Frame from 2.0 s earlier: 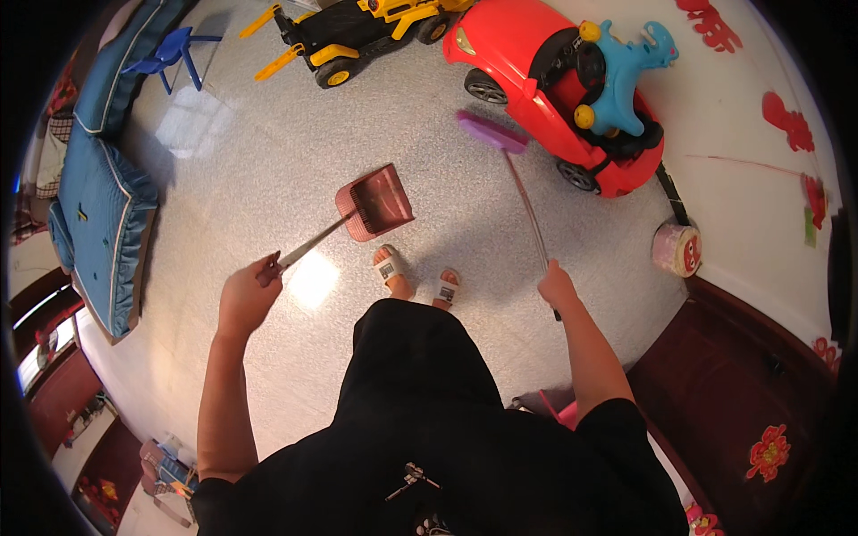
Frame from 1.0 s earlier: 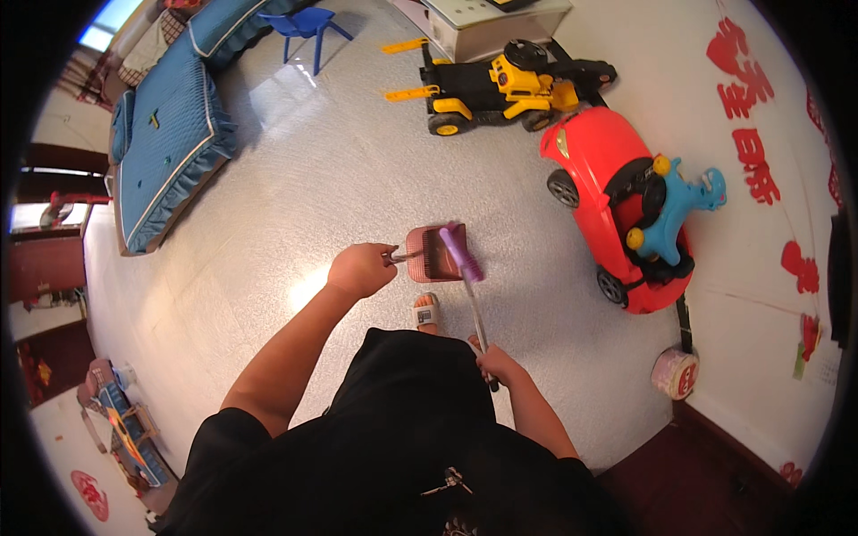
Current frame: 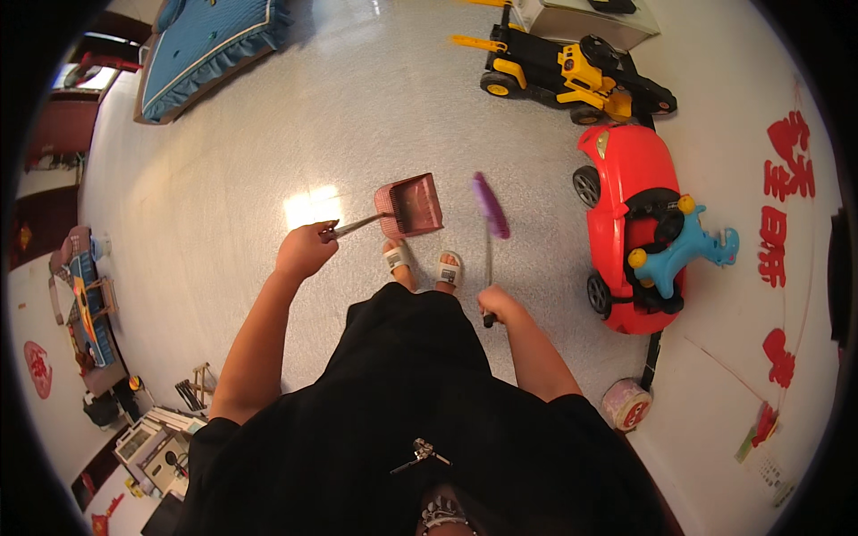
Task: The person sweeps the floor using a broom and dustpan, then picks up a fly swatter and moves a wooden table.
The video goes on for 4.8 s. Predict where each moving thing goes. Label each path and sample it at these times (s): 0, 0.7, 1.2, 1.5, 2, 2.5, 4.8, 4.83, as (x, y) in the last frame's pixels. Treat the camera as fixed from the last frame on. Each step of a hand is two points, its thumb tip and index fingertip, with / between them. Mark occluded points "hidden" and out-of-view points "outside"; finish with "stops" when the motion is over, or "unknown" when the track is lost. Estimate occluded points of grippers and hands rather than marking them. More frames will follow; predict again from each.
purple broom: (489, 230) (312, 215) (222, 238) (192, 228) (154, 217) (134, 211) (93, 188) (93, 187)
reddish long-handled dustpan: (406, 208) (263, 250) (168, 284) (147, 304) (136, 299) (104, 279) (67, 245) (67, 243)
left hand: (332, 240)/(331, 225) (248, 327)/(252, 322) (202, 353)/(204, 351) (173, 362)/(175, 361) (147, 348)/(149, 347) (112, 311)/(113, 313) (78, 265)/(78, 264) (77, 265)/(77, 264)
right hand: (482, 298)/(483, 302) (433, 273)/(436, 267) (297, 225)/(306, 212) (232, 211)/(240, 201) (173, 202)/(176, 199) (145, 202)/(146, 199) (97, 181)/(100, 179) (97, 181)/(100, 178)

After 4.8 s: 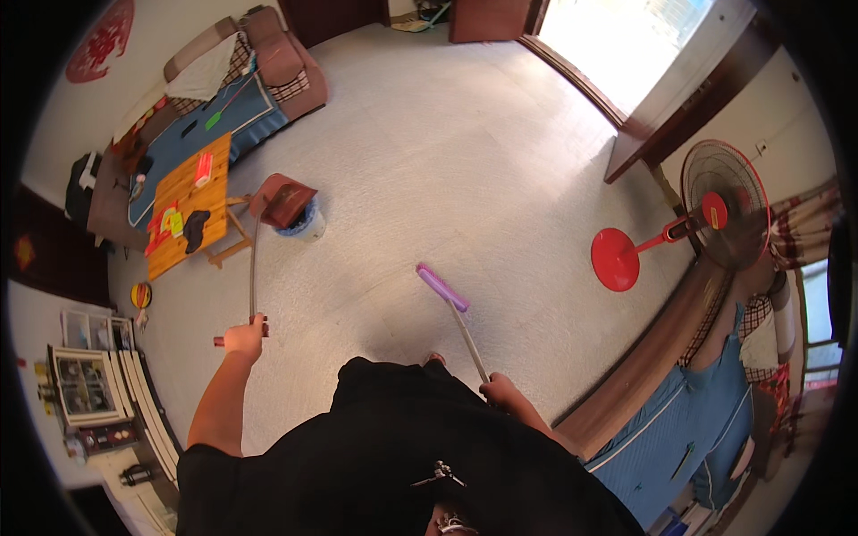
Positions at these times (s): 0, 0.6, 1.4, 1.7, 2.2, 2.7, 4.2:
purple broom: (450, 303) (478, 222) (451, 83) (441, 58) (407, 29) (401, 14) (441, 2)
reddish long-handled dustpan: (280, 202) (360, 129) (460, 79) (447, 55) (409, 26) (400, 13) (441, 6)
left hand: (256, 333)/(258, 322) (298, 241)/(293, 222) (438, 97)/(436, 91) (432, 68)/(429, 66) (412, 30)/(406, 32) (413, 4)/(409, 7) outside
right hand: (483, 389)/(487, 388) (486, 283)/(485, 292) (439, 94)/(438, 106) (432, 65)/(422, 75) (412, 34)/(402, 41) (412, 22)/(407, 23) outside

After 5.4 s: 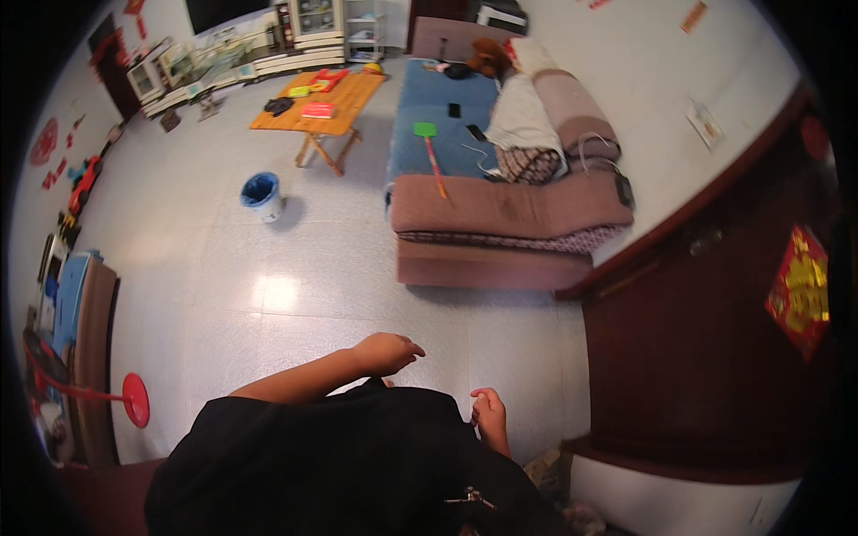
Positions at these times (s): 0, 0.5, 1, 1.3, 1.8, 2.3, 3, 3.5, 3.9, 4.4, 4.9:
green fly swatter with red handle: (433, 159) (433, 159) (433, 159) (433, 159) (433, 159) (426, 163) (410, 135) (413, 149) (422, 141) (414, 121) (402, 96)
left hand: (412, 362)/(420, 353) (371, 249)/(384, 238) (322, 188)/(326, 192) (342, 186)/(346, 189) (404, 182)/(406, 186) (338, 187)/(338, 188) (313, 143)/(315, 145) (299, 140)/(300, 142) (317, 114)/(318, 114) (313, 122)/(314, 123) (316, 113)/(318, 114)
right hand: (479, 395)/(472, 396) (373, 242)/(362, 261) (361, 200)/(356, 202) (426, 212)/(420, 214) (448, 246)/(447, 248) (429, 218)/(441, 219) (418, 174)/(416, 177) (413, 175)/(415, 178) (425, 160)/(424, 164) (427, 147)/(428, 151) (415, 119)/(416, 124)

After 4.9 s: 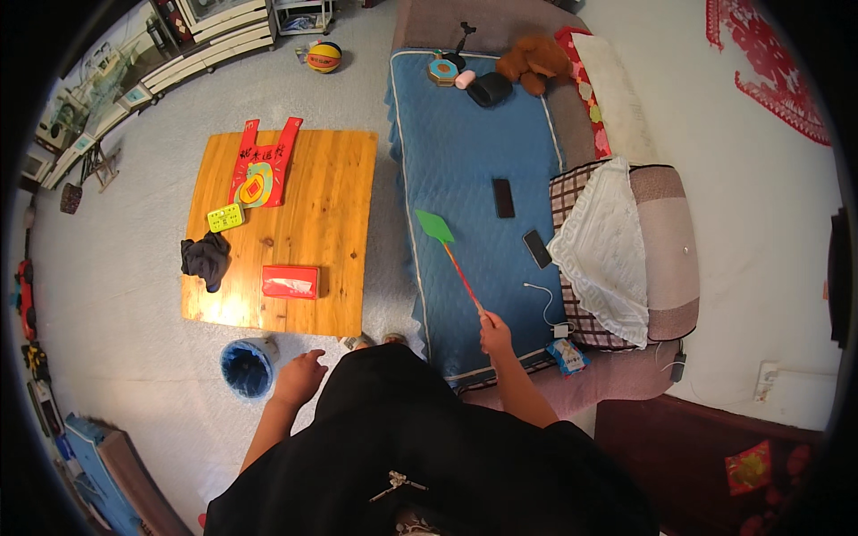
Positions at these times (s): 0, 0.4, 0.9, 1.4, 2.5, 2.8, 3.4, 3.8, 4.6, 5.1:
green fly swatter with red handle: (457, 268) (499, 185) (509, 134) stops
wooden folding table: (280, 230) (280, 230) (280, 230) (280, 230) (293, 235) (285, 230) (279, 236) (280, 246) (220, 268) (123, 392)
left hand: (325, 370)/(321, 356) (304, 378)/(299, 372) (346, 416)/(342, 426) (421, 416)/(423, 415) (314, 345)/(317, 341) (310, 348)/(313, 346) (313, 338)/(313, 338) (299, 347)/(303, 347) (319, 340)/(324, 340) (336, 364)/(329, 357)
right hand: (483, 316)/(480, 312) (534, 243)/(530, 240) (433, 273)/(440, 276) (449, 242)/(457, 242) (342, 129)/(350, 125) (342, 136)/(351, 132) (347, 134)/(355, 130) (348, 135)/(358, 132) (351, 145)/(353, 136) (317, 323)/(309, 316)

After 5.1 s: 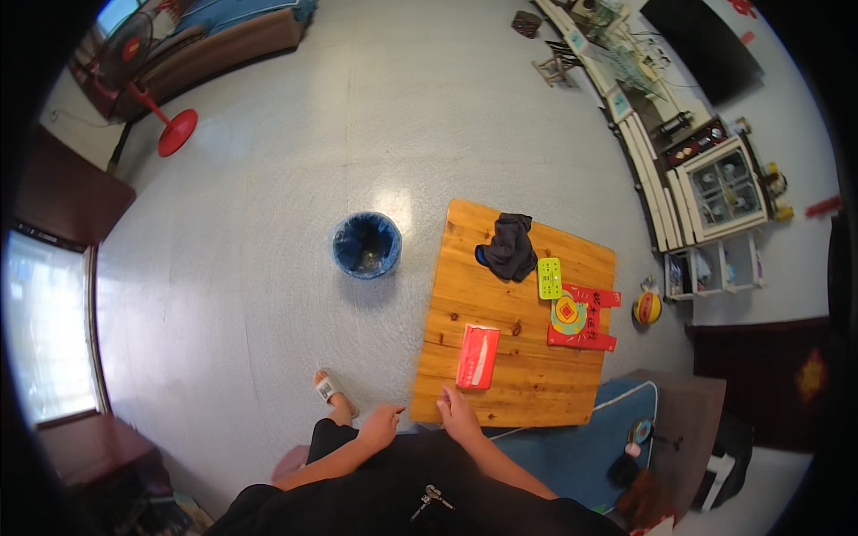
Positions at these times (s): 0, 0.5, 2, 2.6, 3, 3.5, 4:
left hand: (395, 415)/(400, 404) (216, 354)/(226, 353) (93, 158)/(99, 154) (93, 87)/(91, 85) (106, 52)/(99, 47) (83, 77)/(89, 62) (89, 73)/(90, 61)
right hand: (442, 400)/(447, 387) (333, 393)/(336, 383) (180, 159)/(185, 156) (157, 91)/(160, 91) (153, 90)/(157, 89) (146, 102)/(151, 103) (141, 132)/(147, 134)

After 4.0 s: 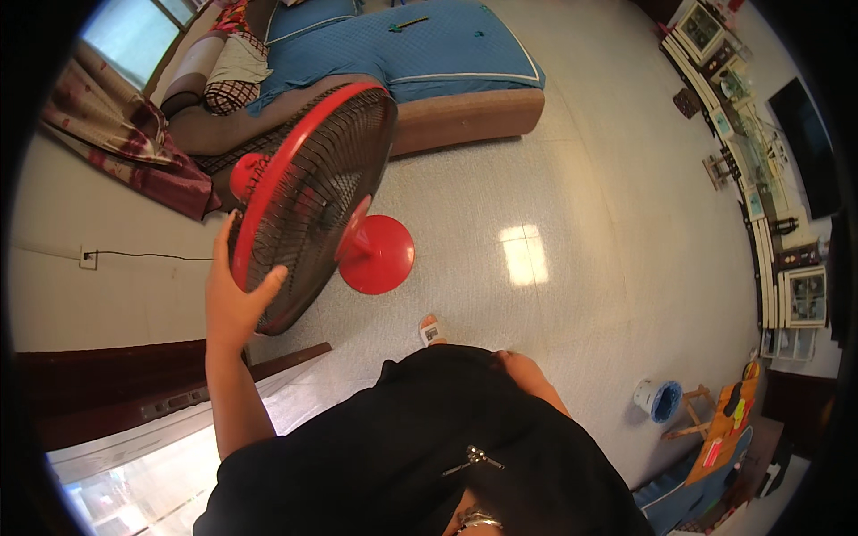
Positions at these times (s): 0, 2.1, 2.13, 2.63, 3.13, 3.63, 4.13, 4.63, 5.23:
green fly swatter with red handle: (696, 509) (696, 509) (696, 509) (696, 509) (696, 509) (696, 509) (696, 509) (696, 509) (711, 494)
red pedestal fan: (322, 214) hidden hidden hidden hidden (376, 274) stops
left hand: (280, 272)/(237, 215) (623, 448)/(618, 440) (627, 454)/(623, 446) (676, 483)/(672, 480) (689, 493)/(682, 490) (681, 511)/(676, 510) (670, 512)/(666, 514) (678, 489)/(675, 494) (699, 479)/(696, 478)
right hand: (498, 363)/(497, 356) outside outside (619, 534)/(614, 532) (679, 523)/(675, 523) (699, 505)/(694, 509) (675, 506)/(675, 510) (689, 502)/(691, 507) (707, 495)/(707, 495)

